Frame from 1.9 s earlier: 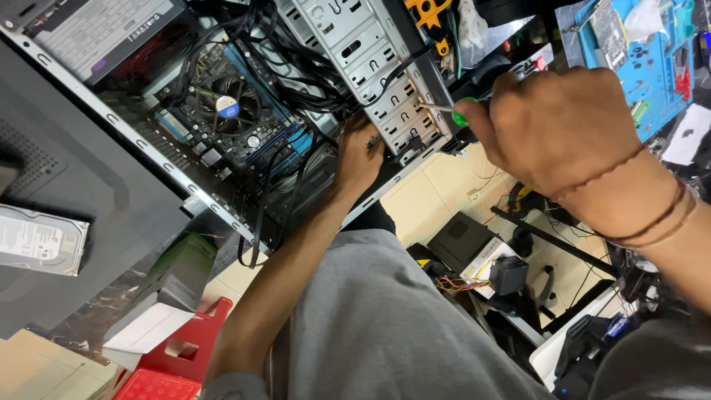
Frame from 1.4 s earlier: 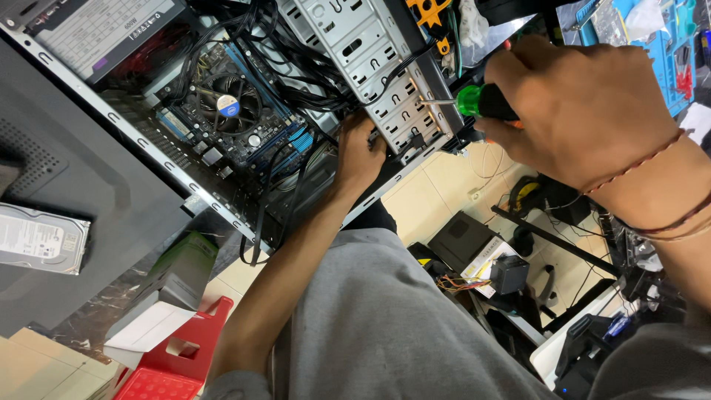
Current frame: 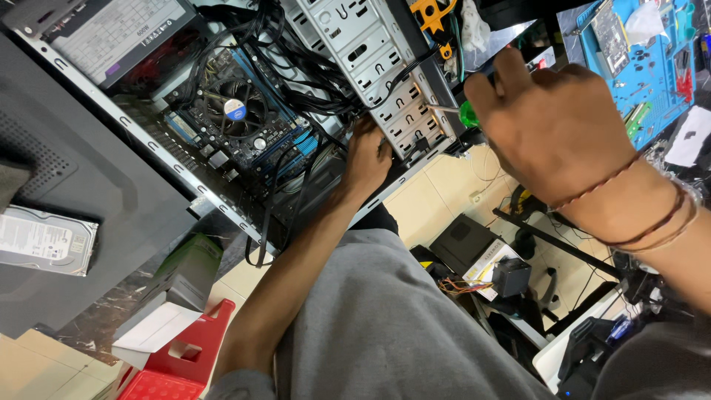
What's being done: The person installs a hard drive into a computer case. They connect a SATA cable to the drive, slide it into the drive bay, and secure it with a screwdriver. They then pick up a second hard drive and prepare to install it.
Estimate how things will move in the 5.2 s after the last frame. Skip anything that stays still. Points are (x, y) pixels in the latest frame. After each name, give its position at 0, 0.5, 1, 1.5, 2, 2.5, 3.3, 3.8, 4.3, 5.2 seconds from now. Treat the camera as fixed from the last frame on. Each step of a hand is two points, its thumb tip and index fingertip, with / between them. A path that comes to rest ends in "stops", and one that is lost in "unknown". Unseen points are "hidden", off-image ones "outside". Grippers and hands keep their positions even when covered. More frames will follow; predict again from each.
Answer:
green-handled screwdriver: (468, 113) (468, 105) (452, 111) (453, 110) (460, 114) (463, 104) (521, 96) (462, 95) (435, 77) (408, 89)
left hand: (388, 147)/(397, 125) (386, 148)/(395, 121) (385, 145)/(395, 115) (385, 151)/(393, 125) (390, 149)/(391, 119) (387, 149)/(390, 133) (377, 142)/(386, 116) (384, 135)/(390, 136) (384, 141)/(390, 135) (348, 145)/(354, 118)
right hand: (518, 105)/(497, 92) (461, 115)/(511, 108) (498, 117)/(489, 129) (462, 112)/(499, 113) (505, 113)/(492, 106) (469, 117)/(514, 114) (548, 95)/(589, 105) (487, 99)/(456, 102) (459, 76)/(439, 89) (423, 74)/(422, 121)

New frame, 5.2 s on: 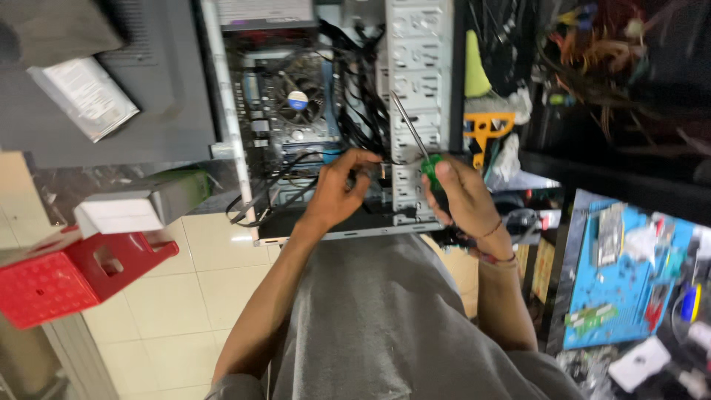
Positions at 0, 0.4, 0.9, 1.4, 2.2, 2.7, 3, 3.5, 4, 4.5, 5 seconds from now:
green-handled screwdriver: (429, 163) (322, 172) (76, 244) (155, 124) (143, 107) (176, 110) (111, 86) outside outside outside outside
silver hard drive: (84, 96) (84, 96) (84, 96) (84, 96) (81, 92) (96, 88) (87, 107) outside outside outside outside
left hand: (363, 175)/(380, 159) (282, 172)/(292, 174) (46, 236)/(44, 228) (62, 147)/(53, 132) (76, 116)/(45, 101) (102, 112)/(57, 102) (60, 126)/(72, 125) outside outside outside outside
right hand: (444, 159)/(425, 192) (331, 195)/(315, 182) (81, 289)/(76, 257) (148, 150)/(170, 135) (128, 117)/(164, 103) (161, 124)/(183, 103) (107, 104)/(107, 103) outside outside outside outside

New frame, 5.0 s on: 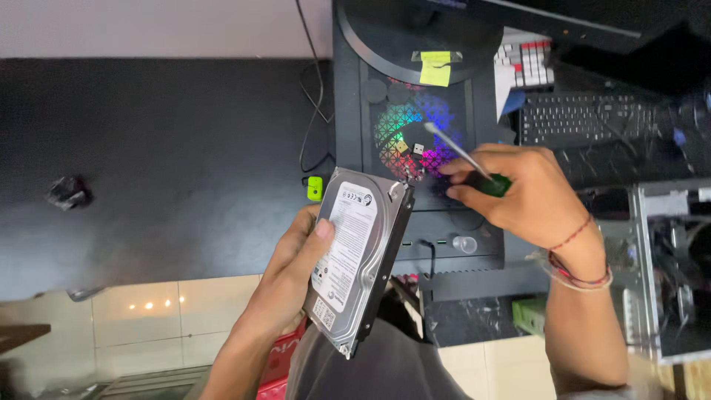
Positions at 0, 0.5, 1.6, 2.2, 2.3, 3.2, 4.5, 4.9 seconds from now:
green-handled screwdriver: (489, 180) (459, 178) (470, 179) (451, 182) (452, 181) (456, 179) (466, 183) (485, 185)
silver hard drive: (355, 259) (341, 239) (344, 238) (343, 254) (344, 257) (344, 257) (347, 257) (352, 259)
left hand: (327, 224)/(343, 223) (318, 213)/(332, 214) (321, 217)/(332, 216) (321, 233)/(331, 231) (321, 235)/(330, 231) (321, 233)/(331, 230) (324, 234)/(330, 229) (328, 241)/(331, 233)
right hand: (450, 189)/(443, 176) (425, 191)/(429, 182) (436, 176)/(434, 182) (419, 192)/(406, 171) (419, 193)/(408, 172) (422, 191)/(417, 174) (431, 194)/(424, 176) (446, 190)/(440, 177)

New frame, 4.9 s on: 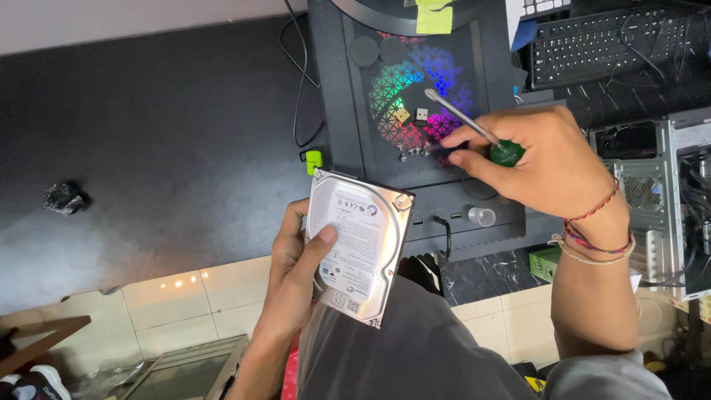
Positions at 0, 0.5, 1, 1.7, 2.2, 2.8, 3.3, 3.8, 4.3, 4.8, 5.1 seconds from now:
green-handled screwdriver: (499, 147) (464, 146) (462, 147) (520, 161) (668, 279) outside outside outside outside outside outside
silver hard drive: (358, 247) (360, 257) (359, 261) (370, 293) (479, 373) (601, 357) outside outside outside outside outside
small silver screw: hidden (423, 150) (427, 147) (466, 171) (602, 282) (665, 332) outside outside outside hidden hidden
left hand: (330, 228)/(333, 217) (334, 238)/(336, 226) (331, 244)/(334, 233) (346, 273)/(349, 259) (461, 357)/(453, 322) (593, 340)/(578, 319) outside outside outside outside outside
right hand: (454, 157)/(446, 143) (428, 153)/(424, 140) (432, 151)/(442, 143) (468, 172)/(492, 177) (603, 280)/(625, 292) (672, 334)/(675, 331) outside outside outside outside outside

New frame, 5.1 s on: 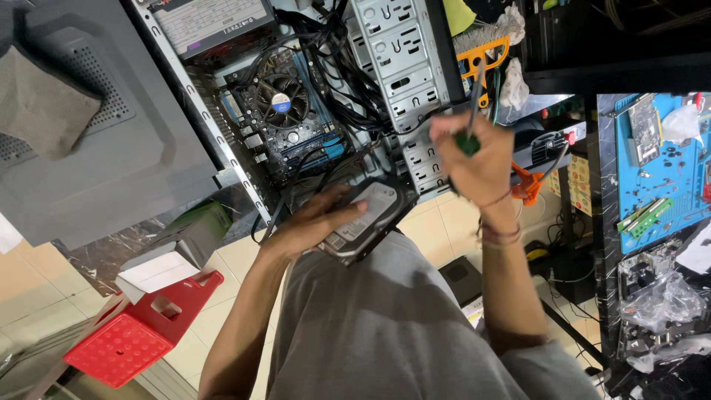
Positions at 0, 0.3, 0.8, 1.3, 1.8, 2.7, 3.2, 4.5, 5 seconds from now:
green-handled screwdriver: (468, 138) (466, 69) (449, 72) (492, 106) (505, 138) (492, 141) (489, 145) (492, 151) (495, 145)
silver hard drive: (368, 219) (369, 199) (366, 190) (369, 185) (363, 184) (376, 183) (378, 183) (388, 172) (390, 170)
black SATA cable: (407, 133) (409, 106) (403, 113) stops
left hand: (372, 208)/(363, 198) (360, 175)/(343, 171) (356, 162)/(352, 166) (376, 157)/(364, 166) (371, 170)/(359, 179) (379, 197)/(378, 167) (384, 190)/(377, 166) (393, 194)/(388, 160) (399, 186)/(389, 161)
right hand: (441, 134)/(431, 126) (440, 66)/(430, 62) (436, 71)/(433, 77) (463, 101)/(454, 100) (478, 135)/(473, 130) (464, 139)/(460, 134) (460, 144)/(455, 140) (464, 148)/(461, 144) (468, 144)/(462, 139)

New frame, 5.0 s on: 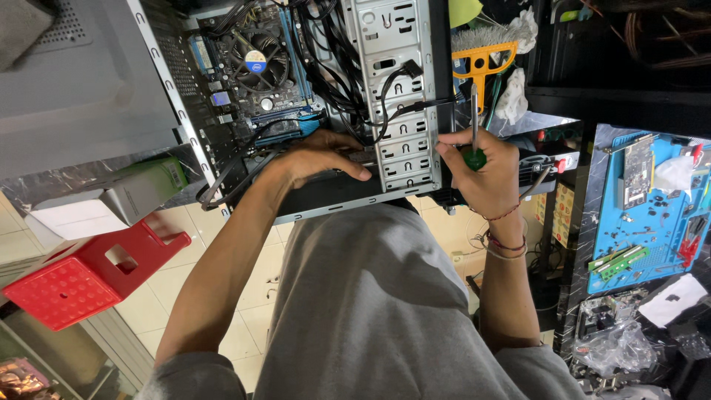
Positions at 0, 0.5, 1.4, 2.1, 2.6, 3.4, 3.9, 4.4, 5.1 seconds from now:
green-handled screwdriver: (474, 153) (477, 152) (477, 153) (475, 151) (474, 152) (474, 156) (472, 158) (460, 167) (464, 164)
small silver screw: (435, 143) (439, 142) (435, 142) (434, 142) (434, 143) (433, 144) (433, 146) (413, 164) (424, 170)
left hand: (366, 178)/(365, 150) (370, 183)/(359, 146) (372, 179)/(363, 156) (368, 183)/(360, 157) (365, 197)/(347, 144) (352, 186)/(368, 169) (351, 185)/(367, 165) (396, 177)/(409, 170) (416, 168)/(425, 175)
right hand: (447, 146)/(441, 140) (447, 145)/(444, 139) (443, 146)/(440, 140) (442, 145)/(440, 139) (440, 146)/(440, 140) (440, 150)/(440, 144) (440, 151)/(439, 145) (421, 170)/(424, 161) (421, 181)/(430, 161)

